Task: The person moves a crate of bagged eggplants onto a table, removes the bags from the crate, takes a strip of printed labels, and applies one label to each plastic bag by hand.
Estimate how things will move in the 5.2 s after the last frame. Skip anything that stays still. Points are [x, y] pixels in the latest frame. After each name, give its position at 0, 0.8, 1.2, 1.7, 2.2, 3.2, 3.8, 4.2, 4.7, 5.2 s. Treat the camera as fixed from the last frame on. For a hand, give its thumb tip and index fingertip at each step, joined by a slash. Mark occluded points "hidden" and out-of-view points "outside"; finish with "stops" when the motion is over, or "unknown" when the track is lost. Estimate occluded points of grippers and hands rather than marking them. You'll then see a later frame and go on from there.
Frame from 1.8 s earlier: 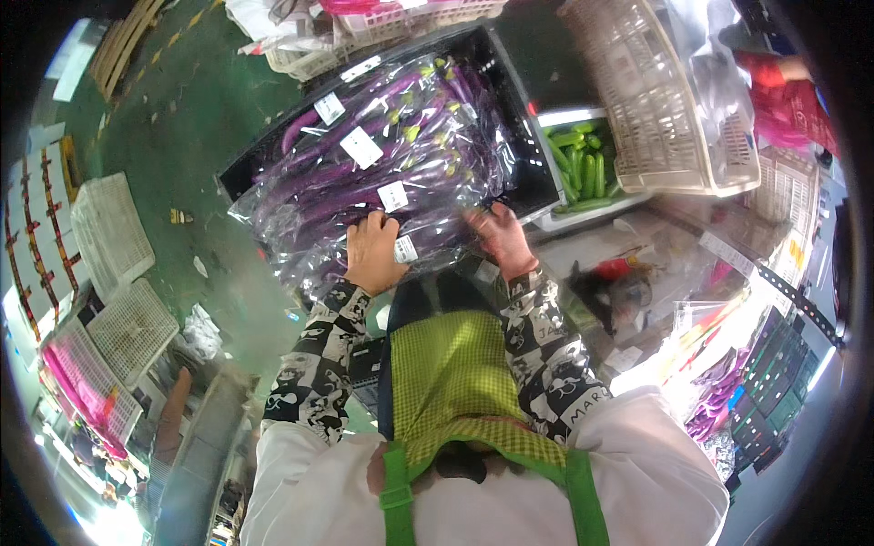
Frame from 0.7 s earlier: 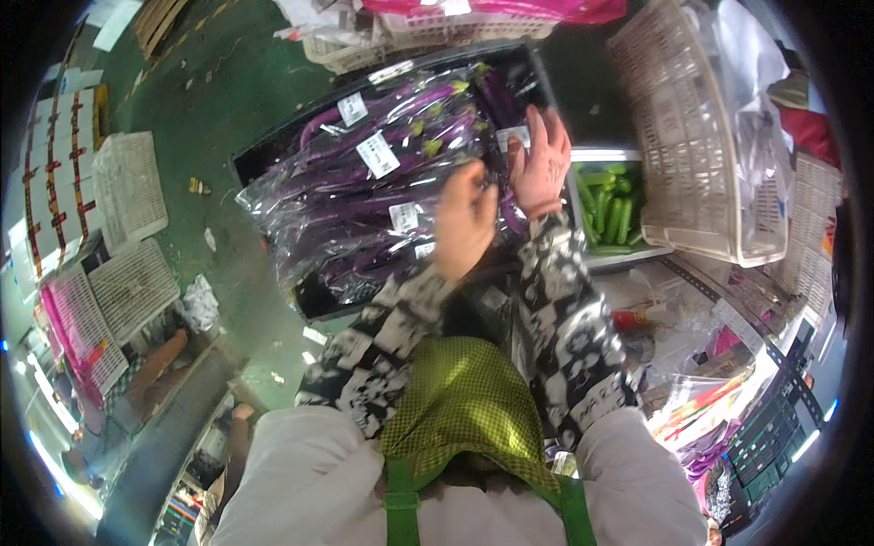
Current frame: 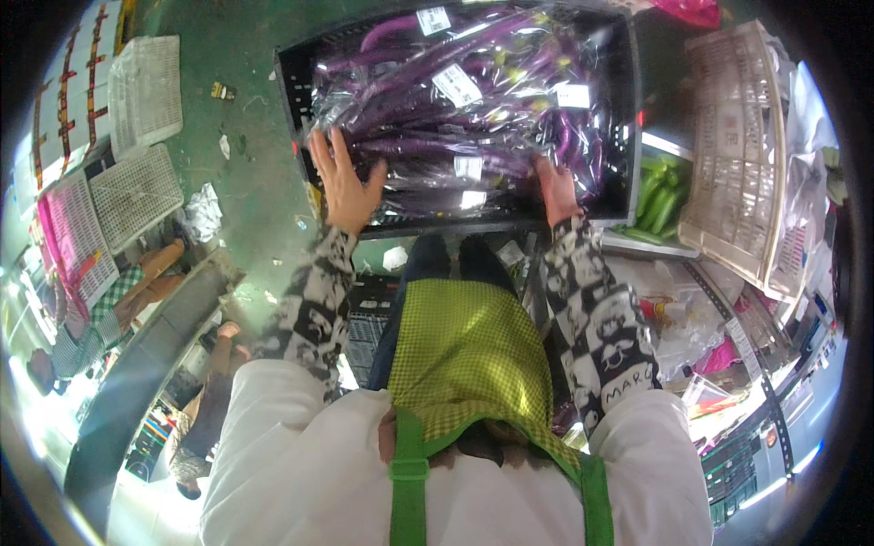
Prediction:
left hand: [379, 160]/[337, 125] [408, 221]/[406, 177] [412, 206]/[413, 159] [434, 214]/[413, 167] [431, 208]/[417, 172] [400, 128]/[377, 97] [484, 53]/[476, 16] [299, 140]/[283, 148] [309, 127]/[315, 151] [312, 114]/[314, 133]
right hand: [542, 152]/[538, 151] [532, 165]/[548, 163] [539, 175]/[559, 167] [452, 120]/[453, 68] [454, 144]/[452, 85] [441, 152]/[452, 112] [476, 138]/[510, 111] [618, 133]/[644, 124] [607, 119]/[613, 122] [629, 143]/[629, 151]

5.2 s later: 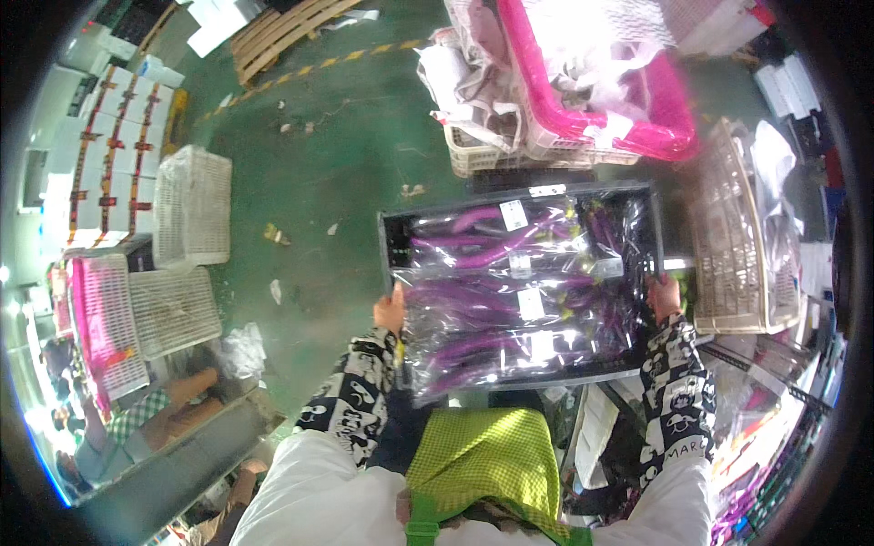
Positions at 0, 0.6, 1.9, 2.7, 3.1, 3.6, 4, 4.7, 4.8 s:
black crate of eggplants: [523, 291] [383, 346] [495, 330] [533, 310] stops
labeled bag of eggplants: [508, 355] [508, 355] [508, 355] [508, 355] [508, 355] [447, 300] [457, 300] [472, 298] [472, 298]
left hand: [400, 280]/[395, 296] [238, 326]/[254, 343] [470, 194]/[445, 195] [543, 190]/[550, 150] [526, 292]/[556, 287] [419, 268]/[443, 242] [426, 262]/[432, 243] [530, 261]/[553, 236] [532, 261]/[553, 235]
right hand: [648, 274]/[648, 281] [510, 344]/[516, 349] [524, 442]/[524, 444] [542, 434]/[556, 447] [461, 301]/[499, 293] [450, 340]/[495, 314] [455, 330]/[499, 307] [524, 273]/[567, 267] [523, 274]/[566, 269]

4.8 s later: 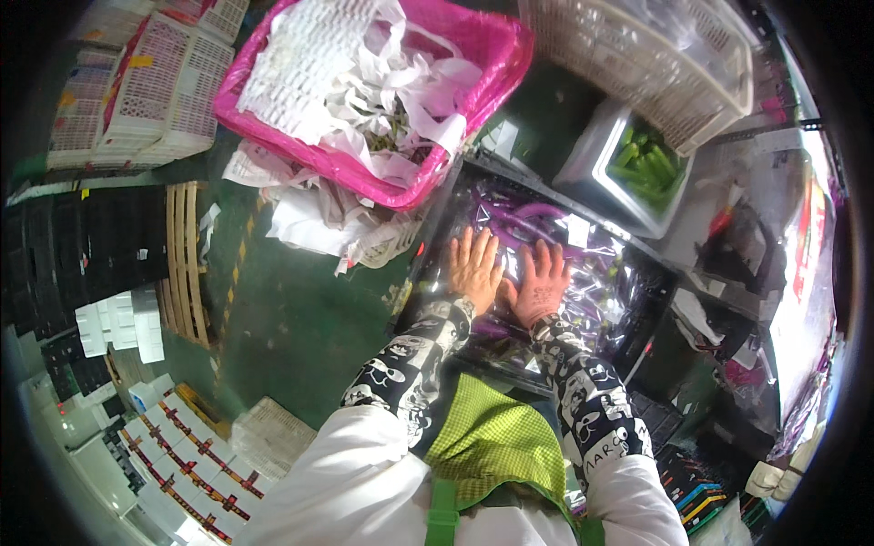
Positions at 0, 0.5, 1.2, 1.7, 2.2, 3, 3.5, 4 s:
empty black folding crate: [655, 420] [655, 420] [655, 420] [655, 420] [661, 440] outside [634, 474] [550, 302]
left hand: [501, 268]/[494, 237] [392, 390]/[385, 390] [479, 420]/[459, 393] [524, 437]/[536, 422] [559, 448]/[577, 425] [558, 453]/[559, 441] [438, 409]/[432, 384] [363, 303]/[364, 296]
right hand: [506, 284]/[526, 249] [493, 412]/[497, 400] [539, 476]/[535, 475] [611, 458]/[607, 462] [626, 424]/[620, 441] [628, 510]/[647, 503] [617, 462]/[638, 455] [577, 313]/[572, 302]

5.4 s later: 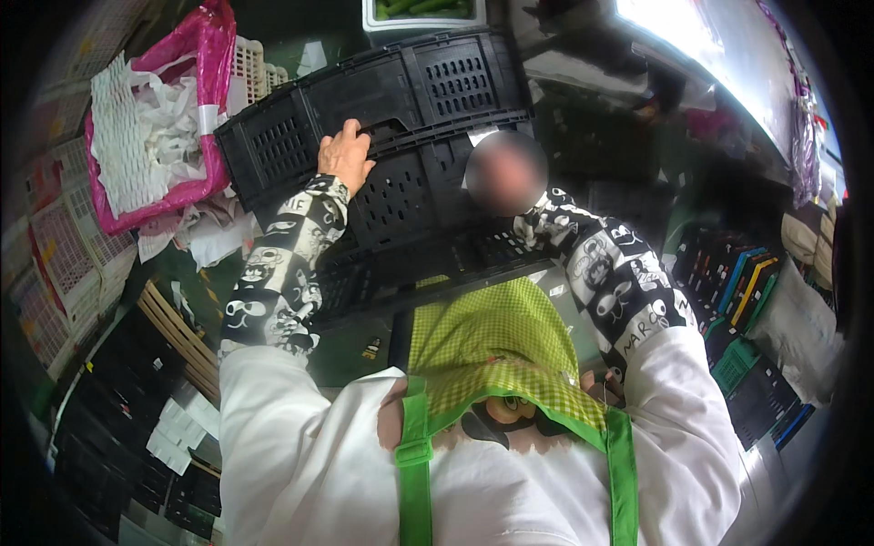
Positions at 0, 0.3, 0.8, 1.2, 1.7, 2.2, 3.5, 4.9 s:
empty black folding crate: [396, 184] [398, 183] [389, 175] [389, 176] [394, 170] [385, 166] [427, 151] [387, 155]
small white paper scrap: [482, 135] [482, 135] [482, 135] [482, 135] [482, 135] [482, 135] hidden [353, 451]
left hand: [370, 160]/[373, 134] [430, 174]/[431, 131] [389, 160]/[399, 128] [351, 84]/[327, 77] [347, 63]/[316, 59] [342, 45]/[308, 44] [390, 208]/[372, 191] [309, 365]/[313, 360]
right hand: [477, 184]/[484, 179] [468, 189]/[476, 187] [424, 193]/[450, 167] [419, 165]/[439, 148] [446, 169]/[458, 158] [420, 158]/[433, 146] [591, 141]/[610, 146] [628, 243]/[638, 177]

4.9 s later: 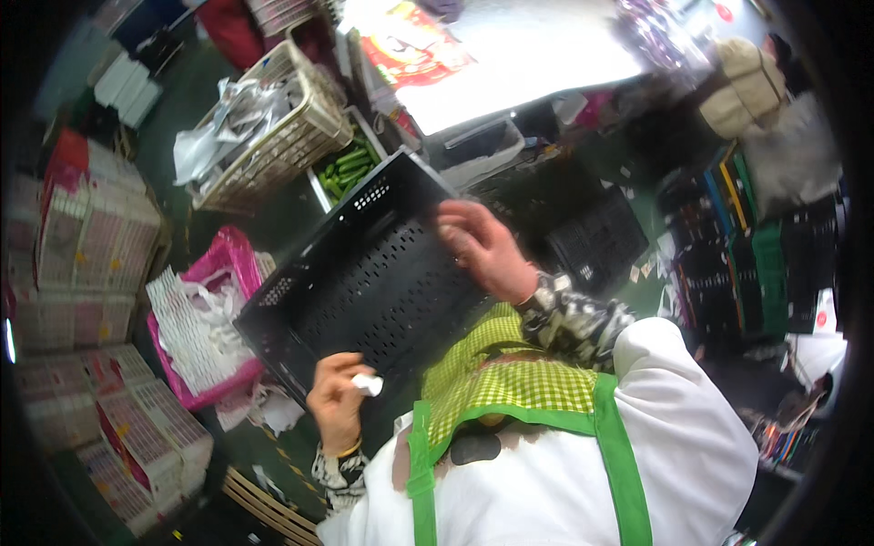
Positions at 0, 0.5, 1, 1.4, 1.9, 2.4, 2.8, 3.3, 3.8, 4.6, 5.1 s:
strip of printed labels: hidden hidden hidden hidden hidden outside outside outside outside outside [384, 8]
clear bag of eggplants: hidden hidden hidden hidden [644, 41] [644, 41] [644, 41] [644, 41] [635, 35] [611, 26] [611, 26]
left hand: [351, 381]/[354, 382] [234, 454]/[235, 458] [328, 351]/[326, 355] [503, 333]/[498, 336] [560, 213]/[551, 228] [395, 34]/[385, 28] [435, 15]/[430, 16] [582, 40]/[579, 47] [643, 45]/[635, 55] [548, 33]/[541, 34] [356, 35]/[351, 26]
right hand: [445, 242]/[443, 215] [566, 324]/[568, 336] [574, 325]/[574, 333] [627, 301]/[626, 307] [636, 268]/[634, 273] [643, 191]/[641, 195] [651, 136]/[651, 138] [681, 40]/[682, 46] [648, 44]/[654, 55] [648, 41]/[650, 43] [605, 50]/[601, 41]

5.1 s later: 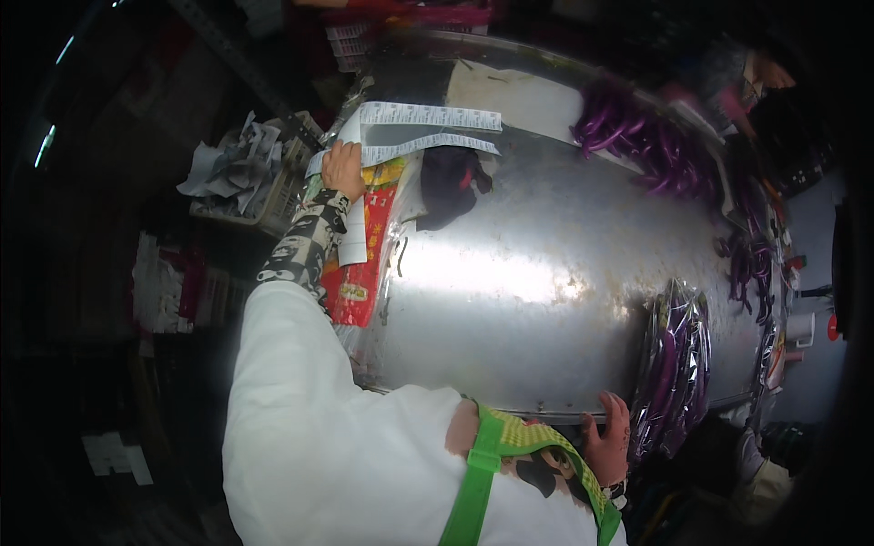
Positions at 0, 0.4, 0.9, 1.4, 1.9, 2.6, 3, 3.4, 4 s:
strip of printed labels: [403, 147] [413, 170] [518, 312] [479, 314] [424, 289] [444, 294] [494, 319] stops
strip of printed labels: [363, 115] [363, 115] [363, 115] [363, 115] [357, 124] [405, 208] [566, 346] [597, 416] [643, 477]
left hand: [356, 165]/[358, 149] [408, 182]/[410, 178] [488, 330]/[502, 286] [385, 268]/[376, 260] [367, 195]/[336, 180] [401, 219]/[423, 225] [560, 365]/[558, 376] [605, 412]/[597, 406] [610, 431]/[606, 424]
right hand: [588, 418]/[606, 398] [556, 378]/[569, 342] [592, 296]/[584, 286] [541, 283]/[539, 277] [432, 255]/[430, 235] [480, 258]/[471, 263] [609, 361]/[586, 291] [620, 461]/[625, 431] [632, 533]/[636, 542]

